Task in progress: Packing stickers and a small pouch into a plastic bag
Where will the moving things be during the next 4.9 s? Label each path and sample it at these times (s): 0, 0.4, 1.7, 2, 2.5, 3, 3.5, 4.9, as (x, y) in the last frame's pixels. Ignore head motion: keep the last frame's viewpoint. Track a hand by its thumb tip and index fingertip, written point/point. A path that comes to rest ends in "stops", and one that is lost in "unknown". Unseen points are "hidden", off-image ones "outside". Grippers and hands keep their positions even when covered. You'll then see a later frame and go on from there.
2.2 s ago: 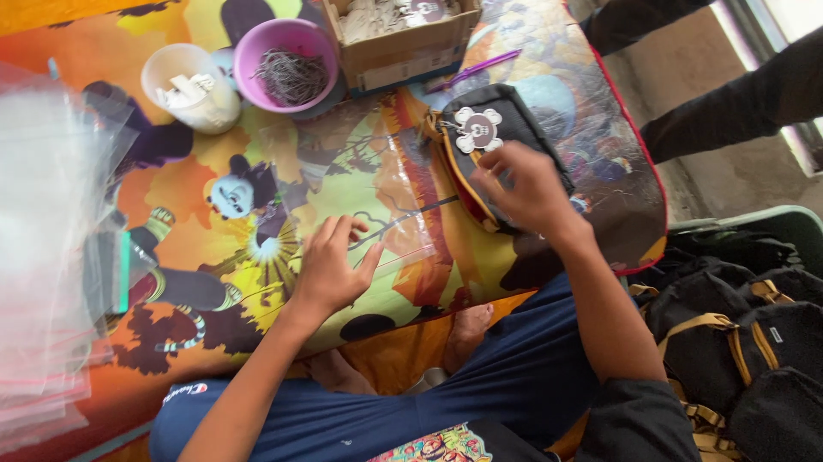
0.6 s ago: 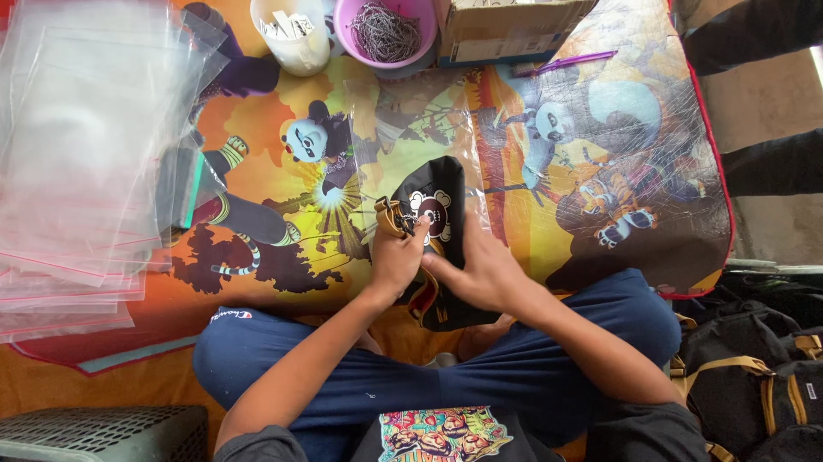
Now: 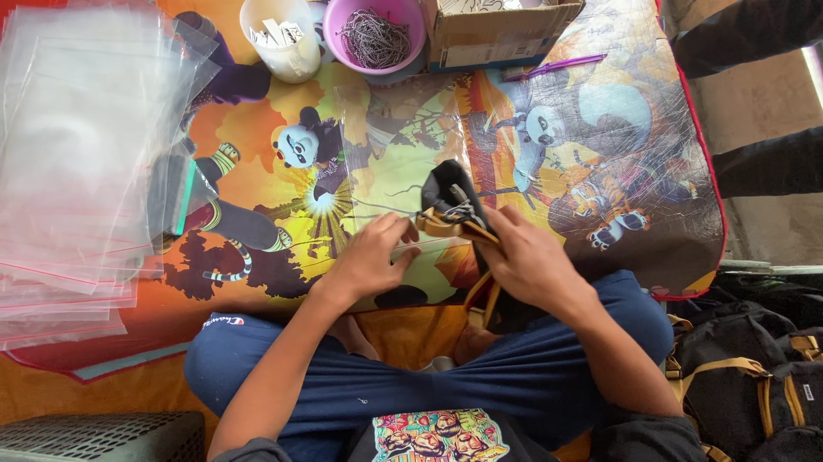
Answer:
black pouch with tan zippers and bear tag: (478, 244) (491, 246) (479, 274) (486, 271) (472, 247) (459, 239) (462, 236) (445, 216)
left hand: (418, 249)/(417, 240) (411, 248)/(406, 241) (413, 209)/(412, 211) (423, 219)/(425, 220) (435, 217)/(435, 216) (436, 214)/(433, 212) (428, 244)/(394, 200) (426, 293)/(396, 193)
right hand: (479, 250)/(477, 214) (494, 250)/(503, 218) (490, 277)/(482, 246) (491, 264)/(491, 244) (483, 249)/(488, 219) (442, 236)/(476, 190) (487, 206)/(480, 166) (488, 214)/(492, 190)

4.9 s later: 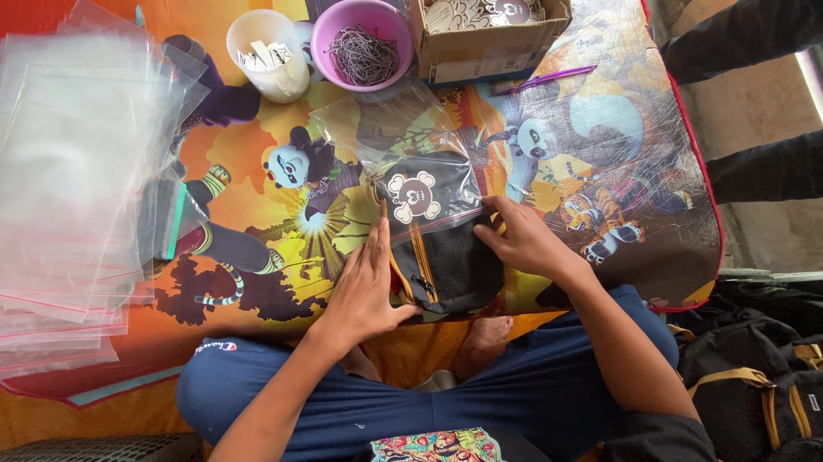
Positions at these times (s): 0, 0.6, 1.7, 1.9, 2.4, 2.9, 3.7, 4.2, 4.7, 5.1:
black pouch with tan zippers and bear tag: (437, 235) (429, 217) (402, 183) (396, 180) (390, 167) (390, 164) (385, 160) (383, 159) (387, 166) (387, 166)
clear plastic zip bag: (401, 160) (394, 163) (392, 168) (390, 170) (388, 168) (389, 169) (385, 169) (384, 171) (389, 183) (389, 183)
left hand: (420, 313)/(387, 213) (422, 307)/(388, 226) (388, 264)/(379, 234) (386, 268)/(371, 236) (375, 244)/(367, 242) (377, 241)/(369, 233) (414, 250)/(381, 200) (419, 254)/(381, 203) (356, 191)/(343, 162) (260, 113)/(254, 74)
right hand: (481, 231)/(485, 206) (480, 296)/(478, 192) (465, 247)/(465, 198) (459, 250)/(461, 211) (456, 236)/(452, 210) (458, 228)/(451, 209) (426, 223)/(424, 182) (424, 227)/(423, 184) (406, 187)/(410, 158) (280, 63)/(285, 60)

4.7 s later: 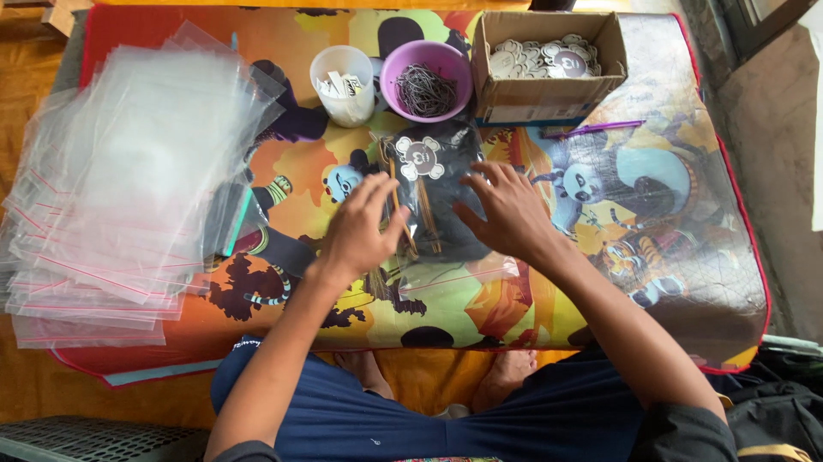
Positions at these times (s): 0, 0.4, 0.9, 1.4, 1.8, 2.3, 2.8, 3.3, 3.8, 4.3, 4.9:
small white NAWRI sticker: hidden hidden hidden (357, 76) (465, 268) (487, 285) (472, 282) (462, 253) (451, 191) (462, 192) (462, 192)
left hand: (411, 211)/(401, 183) (334, 132)/(335, 98) (328, 122)/(328, 89) (348, 134)/(345, 106) (453, 262)/(453, 268) (440, 284)/(436, 259) (437, 284)/(428, 271) (447, 258)/(438, 261) (450, 274)/(443, 269) (438, 287)/(437, 248) (428, 264)/(433, 241)
right hand: (456, 212)/(463, 186) (356, 90)/(360, 88) (348, 98)/(344, 83) (379, 60)/(399, 70) (482, 270)/(483, 268) (511, 289)/(501, 285) (492, 313)/(482, 286) (469, 330)/(465, 262) (434, 266)/(457, 202) (518, 279)/(515, 267) (519, 258)/(519, 262)

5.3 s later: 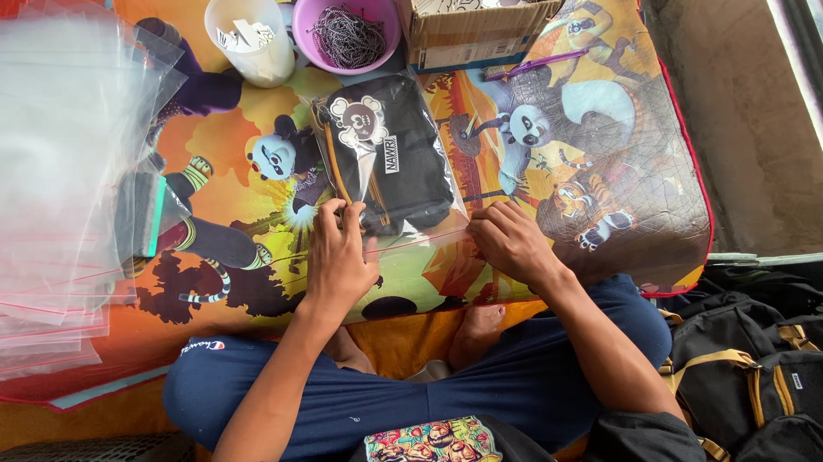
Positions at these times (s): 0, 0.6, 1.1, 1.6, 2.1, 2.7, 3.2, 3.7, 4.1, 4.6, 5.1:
black pouch with tan zippers and bear tag: (385, 154) (385, 154) (385, 154) (385, 154) (385, 154) (385, 154) (385, 154) (385, 154) (385, 154) (403, 161) (404, 161)
clear plastic zip bag: (388, 166) (390, 167) (392, 167) (393, 167) (393, 168) (394, 168) (394, 167) (397, 171) (399, 171) stops
small white NAWRI sticker: (391, 154) (391, 154) (391, 154) (391, 154) (391, 154) (391, 154) (391, 154) (391, 154) (391, 154) (410, 159) (410, 159)
left hand: (370, 243)/(361, 207) (373, 244)/(366, 209) (380, 247)/(372, 213) (380, 246)/(372, 213) (381, 247)/(373, 213) (382, 247)/(374, 212) (382, 248)/(374, 213) (384, 248)/(377, 215) (386, 249)/(378, 214) stops
right hand: (472, 224)/(471, 230) (462, 230)/(468, 235) (470, 226)/(471, 229) (466, 229)/(470, 234) (464, 231)/(468, 234) (461, 232)/(464, 234) (455, 231)/(459, 234) (457, 235)/(462, 239) (452, 236)/(459, 242) (448, 241)/(454, 244) (439, 243)/(447, 244)

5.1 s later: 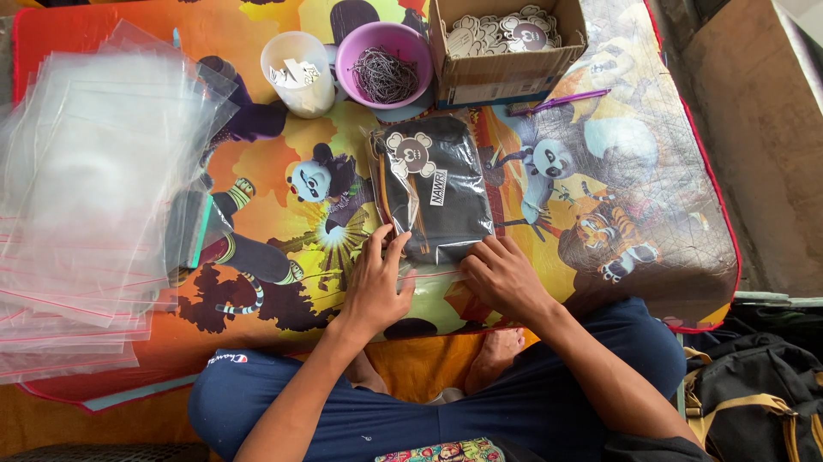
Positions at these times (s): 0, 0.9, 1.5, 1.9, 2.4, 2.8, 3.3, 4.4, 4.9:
right hand: (462, 268)/(469, 269) (461, 268)/(470, 271) (462, 268)/(467, 270) (462, 268)/(467, 276) (455, 273)/(457, 274) (453, 275)/(459, 277) (452, 279)/(457, 286) (441, 274)/(445, 276) (435, 277)/(444, 276)

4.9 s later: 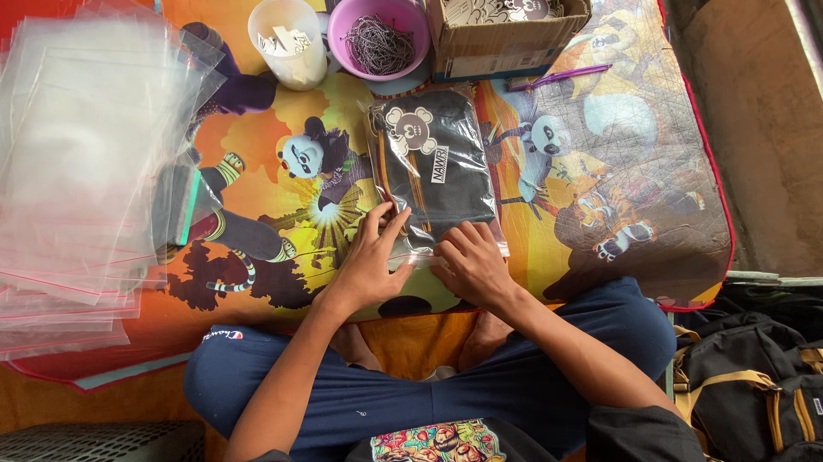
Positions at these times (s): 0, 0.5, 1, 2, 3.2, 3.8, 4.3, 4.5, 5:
clear plastic zip bag: (435, 175) (435, 174) (436, 174) (437, 174) (438, 174) (437, 174) (438, 174) (438, 174) (427, 189)
left hand: (410, 265)/(409, 212) (412, 267)/(410, 212) (414, 268)/(412, 212) (420, 275)/(414, 213) (422, 274)/(414, 214) (418, 275)/(415, 213) (419, 275)/(415, 213) (419, 277)/(415, 213) (383, 279)/(400, 225)
right hand: (430, 255)/(439, 254) (434, 253)/(440, 258) (430, 254)/(435, 256) (425, 254)/(430, 258) (421, 254)/(427, 257) (420, 256)/(420, 258) (422, 257)/(418, 258) (421, 259)/(419, 257) (399, 283)/(404, 271)

